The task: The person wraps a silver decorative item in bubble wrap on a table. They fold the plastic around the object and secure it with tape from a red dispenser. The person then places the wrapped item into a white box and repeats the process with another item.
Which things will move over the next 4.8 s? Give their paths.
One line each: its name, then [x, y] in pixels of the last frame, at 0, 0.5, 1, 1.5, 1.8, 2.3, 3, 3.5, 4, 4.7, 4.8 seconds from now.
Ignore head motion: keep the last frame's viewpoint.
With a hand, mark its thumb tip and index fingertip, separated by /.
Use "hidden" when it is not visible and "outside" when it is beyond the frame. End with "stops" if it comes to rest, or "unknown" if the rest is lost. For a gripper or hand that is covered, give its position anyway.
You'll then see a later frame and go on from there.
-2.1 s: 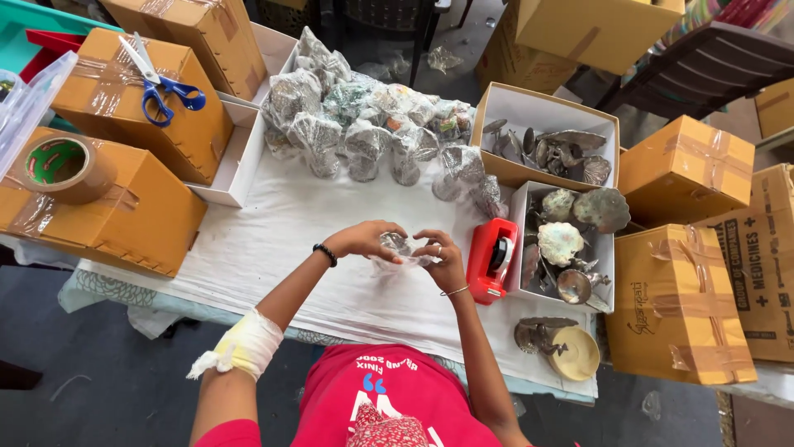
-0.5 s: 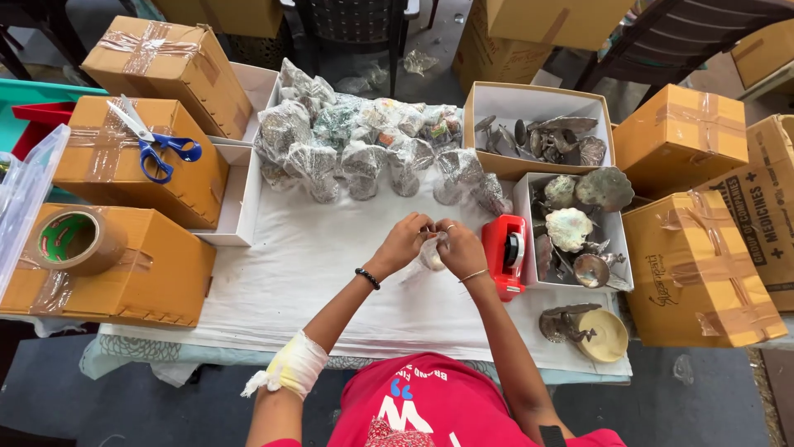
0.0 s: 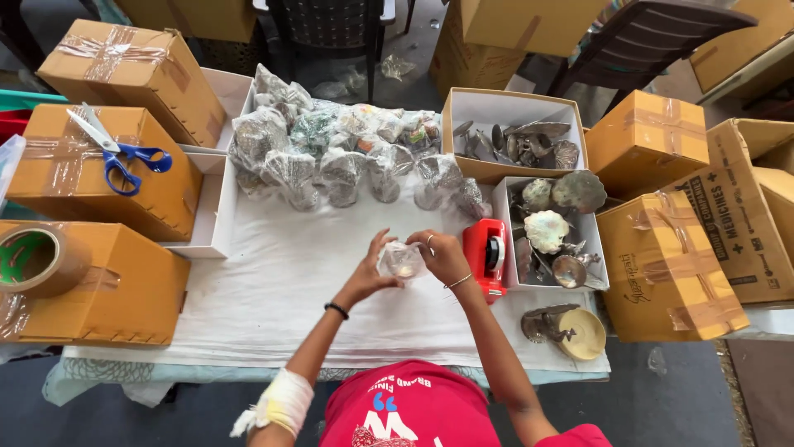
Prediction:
left hand: [405, 284]/[388, 226] [406, 250]/[405, 237] [405, 234]/[410, 235] [405, 243]/[394, 239] [408, 249]/[402, 244] [398, 266]/[405, 255] [396, 264]/[401, 258] [406, 269]/[407, 247] [413, 273]/[419, 261] [380, 262]/[382, 251] [381, 263]/[382, 250]
right hand: [418, 246]/[409, 240] [448, 224]/[440, 208] [415, 258]/[418, 247] [419, 243]/[424, 240] [416, 256]/[412, 247] [414, 257]/[415, 245] [407, 277]/[409, 268] [411, 264]/[410, 260] [498, 286]/[500, 282] [486, 306]/[487, 307] [490, 309]/[495, 313]

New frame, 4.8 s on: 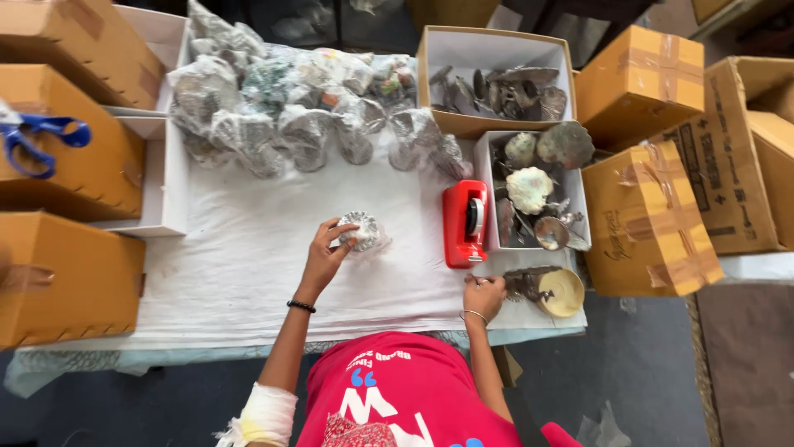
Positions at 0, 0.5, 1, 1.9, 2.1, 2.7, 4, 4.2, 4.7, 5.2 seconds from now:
bubble-wrapped silver ornament: [361, 232] [361, 237] [360, 236] [365, 234] [365, 235] [362, 233] [360, 268] [332, 272] [245, 177] [227, 171]
left hand: [354, 240]/[356, 226] [356, 241]/[358, 227] [356, 246]/[358, 229] [363, 246]/[365, 228] [364, 246]/[364, 228] [358, 221]/[342, 220] [330, 302]/[340, 302] [299, 262]/[293, 244] [236, 190]/[228, 181] [209, 192]/[196, 186]
right hand: [471, 276]/[476, 279] [448, 288]/[453, 285] [372, 242]/[368, 248] [371, 238]/[370, 254] [370, 239]/[373, 256] [361, 243]/[381, 268] [364, 274]/[370, 271] [352, 273]/[351, 267] [345, 252]/[343, 248] [449, 259]/[449, 254]

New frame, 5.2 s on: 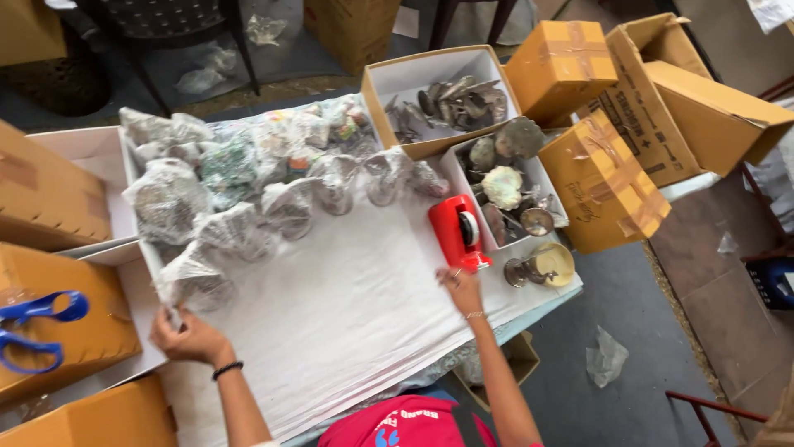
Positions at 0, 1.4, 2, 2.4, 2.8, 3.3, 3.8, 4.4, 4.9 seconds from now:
bubble-wrapped silver ornament: [196, 281] [176, 279] stops
silver peacock dish: [537, 221] [403, 295] [352, 310] stops
clear bubble wrap sheet: hidden hidden hidden hidden [515, 350] [493, 307] [429, 295] [409, 305] [400, 306]
left hand: [181, 308]/[165, 308] [378, 296]/[376, 292] [334, 317]/[320, 317] [436, 316]/[437, 301] [475, 334]/[478, 325] [465, 300]/[468, 296] [362, 281]/[362, 269] [278, 304]/[274, 288] [273, 306]/[266, 295]
right hand: [441, 276]/[439, 271] [465, 343]/[454, 344] [469, 365]/[471, 354] [484, 349]/[484, 340] [529, 344]/[522, 339] [512, 325]/[509, 293] [535, 305]/[532, 297] [568, 287]/[574, 281] [680, 299]/[690, 296]

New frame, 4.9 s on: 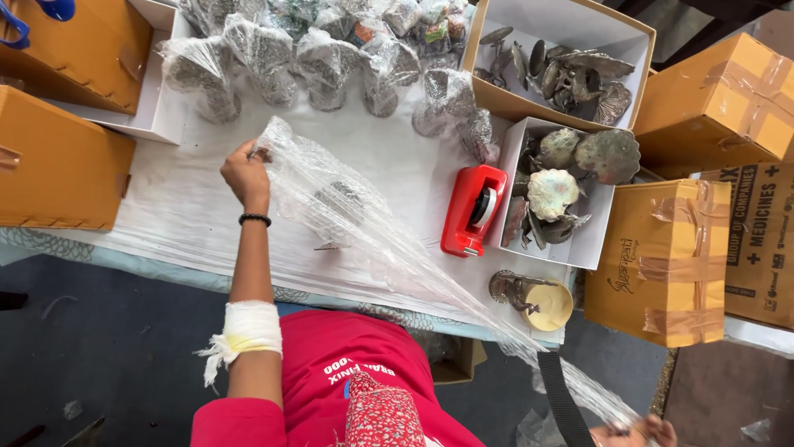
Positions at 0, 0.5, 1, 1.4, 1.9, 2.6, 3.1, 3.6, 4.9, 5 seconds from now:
silver peacock dish: [336, 210] [336, 210] [336, 210] [336, 210] [336, 210] [336, 210] [389, 251] [378, 198] [385, 201] [386, 202]
clear bubble wrap sheet: [360, 223] [303, 190] [311, 198] [304, 194] [307, 188] [216, 108] [282, 175] [315, 178] [291, 186] [296, 188]
bubble wrap offcut: [589, 391] [547, 412] hidden hidden hidden hidden hidden hidden hidden hidden
left hand: [260, 150]/[260, 136] [211, 155]/[203, 153] [406, 272]/[423, 250] [403, 232]/[399, 226] [406, 271]/[418, 248] [203, 162]/[218, 156] [351, 230]/[353, 221] [370, 255]/[380, 233] [236, 188]/[226, 180] [227, 185]/[223, 183]
right hand: [642, 420]/[655, 425] [570, 421]/[573, 415] [420, 315]/[433, 284] [424, 328]/[434, 331] [428, 355]/[432, 362] [343, 234]/[358, 218] [404, 250]/[408, 250] [389, 201]/[380, 196] [402, 200]/[405, 202] [402, 201]/[404, 203]

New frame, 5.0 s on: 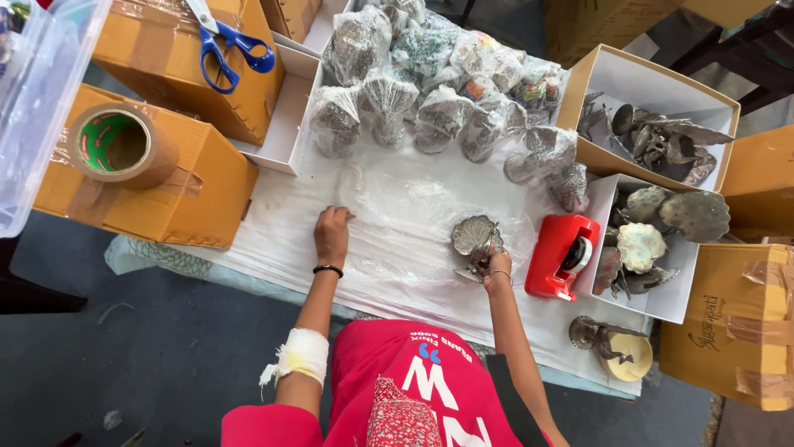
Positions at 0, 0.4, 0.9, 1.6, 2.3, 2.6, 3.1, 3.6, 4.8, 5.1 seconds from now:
silver peacock dish: [476, 241] [478, 239] [474, 240] [483, 244] [444, 227] [438, 222] [444, 221] [451, 215] [439, 233] [439, 233]
left hand: [348, 213]/[345, 211] [321, 211]/[313, 210] [447, 266]/[443, 210] [439, 216]/[435, 190] [431, 279]/[409, 227] [425, 261]/[410, 229] [456, 238]/[428, 220] [448, 231]/[440, 223] [481, 291]/[483, 269] [472, 314]/[482, 283]
right hand: [491, 241]/[491, 242] [492, 241]/[491, 244] [489, 234]/[493, 229] [501, 242]/[505, 238] [437, 246]/[447, 211] [441, 246]/[447, 212] [486, 292]/[485, 267] [462, 312]/[460, 303] [484, 265]/[491, 249] [498, 251]/[502, 233]

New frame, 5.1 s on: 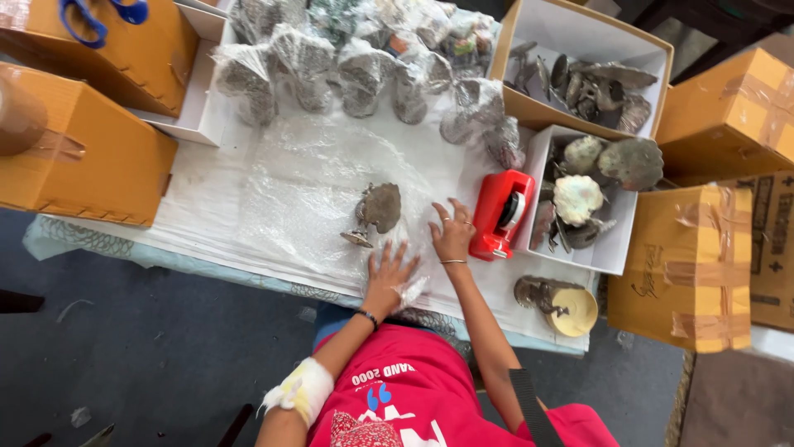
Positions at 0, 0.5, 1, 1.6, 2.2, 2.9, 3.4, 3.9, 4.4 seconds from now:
silver peacock dish: [378, 211] [378, 211] [378, 211] [375, 213] [375, 222] [366, 247] [366, 247] [379, 242] [373, 254]
clear bubble wrap sheet: [335, 205] [334, 199] [321, 197] [318, 190] [327, 191] [358, 204] [351, 199] [350, 201] [364, 245]
left hand: [410, 289]/[418, 258] [373, 292]/[382, 278] [336, 248]/[325, 250] [365, 235]/[345, 214] [373, 234]/[363, 219] [355, 170]/[337, 124] [350, 170]/[352, 142] [374, 244]/[384, 220] [372, 259]/[375, 236]
right hand: [432, 224]/[434, 205] [429, 216]/[415, 215] [395, 181]/[383, 174] [379, 176]/[376, 173] [391, 219]/[388, 210] [386, 202]/[386, 178] [408, 187]/[405, 166] [396, 174]/[409, 165] [400, 285]/[375, 266]

